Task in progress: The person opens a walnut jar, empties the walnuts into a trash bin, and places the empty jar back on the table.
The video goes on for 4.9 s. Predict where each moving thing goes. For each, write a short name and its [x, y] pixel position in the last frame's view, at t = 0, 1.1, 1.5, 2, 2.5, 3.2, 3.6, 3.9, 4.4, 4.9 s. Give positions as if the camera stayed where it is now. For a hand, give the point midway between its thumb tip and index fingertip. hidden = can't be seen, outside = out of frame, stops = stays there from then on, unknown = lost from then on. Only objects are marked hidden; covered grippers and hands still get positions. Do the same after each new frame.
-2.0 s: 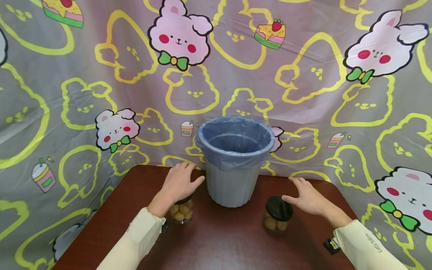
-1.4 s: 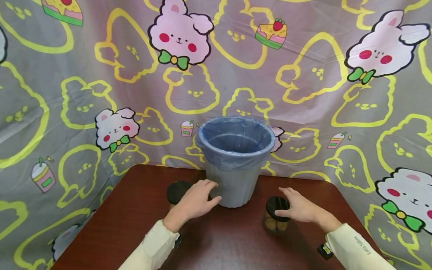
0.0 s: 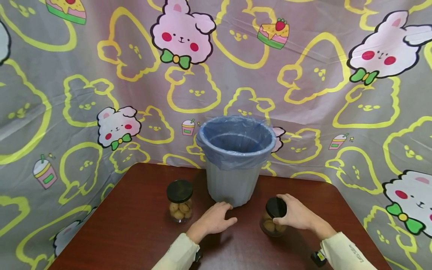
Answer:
clear plastic walnut jar: [273, 222] [253, 215] [249, 214] [246, 213] stops
black jar lid: [277, 208] [265, 203] [262, 203] [259, 204] stops
left hand: [234, 214] [245, 214] [246, 215] [244, 216] stops
right hand: [274, 208] [262, 203] [259, 203] [256, 204] stops

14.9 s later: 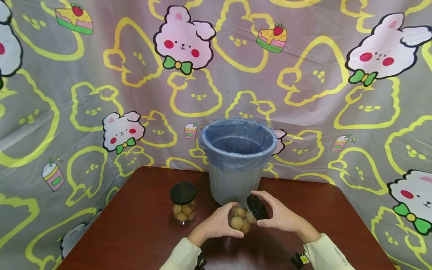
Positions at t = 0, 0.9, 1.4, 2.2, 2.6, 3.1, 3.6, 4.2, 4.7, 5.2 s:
clear plastic walnut jar: [243, 217] [241, 213] [239, 210] [236, 211] [234, 210] [233, 209] stops
black jar lid: [257, 208] [264, 204] [272, 203] [284, 205] [291, 204] [298, 205] [302, 205] [306, 208] [304, 205] [303, 205]
left hand: [241, 220] [237, 216] [235, 215] [232, 216] [231, 215] [229, 214] [227, 213] stops
right hand: [254, 207] [260, 204] [268, 202] [279, 204] [288, 204] [294, 205] [300, 206] stops

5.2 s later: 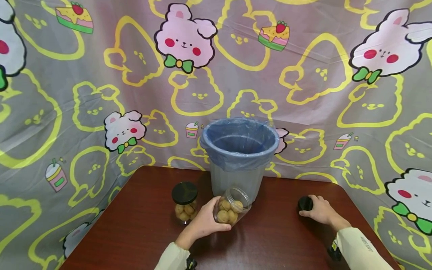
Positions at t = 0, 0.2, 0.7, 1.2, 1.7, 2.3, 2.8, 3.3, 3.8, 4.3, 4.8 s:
clear plastic walnut jar: [232, 207] [232, 208] [231, 208] [232, 207] [231, 205] [229, 201] [222, 187] [210, 167] [204, 151] [201, 141] [202, 134]
black jar lid: [306, 204] [305, 206] [305, 208] [305, 209] [304, 208] [309, 212] stops
left hand: [227, 212] [227, 212] [227, 212] [227, 212] [227, 211] [226, 206] [219, 192] [206, 174] [199, 158] [197, 146] [197, 139]
right hand: [305, 205] [305, 206] [304, 209] [304, 210] [303, 210] [305, 196] [297, 183] [293, 172] [288, 157] [284, 141] [277, 136]

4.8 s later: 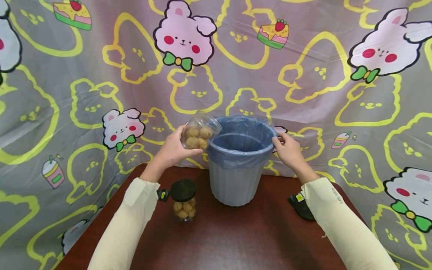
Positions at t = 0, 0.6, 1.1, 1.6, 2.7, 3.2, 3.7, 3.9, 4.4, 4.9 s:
clear plastic walnut jar: [200, 132] [202, 128] [205, 125] [209, 123] [211, 120] [213, 121] [216, 119] [215, 120] [214, 121] [214, 123]
left hand: [196, 138] [195, 132] [200, 132] [204, 132] [205, 126] [206, 123] [208, 120] [208, 122] [206, 122] [205, 116]

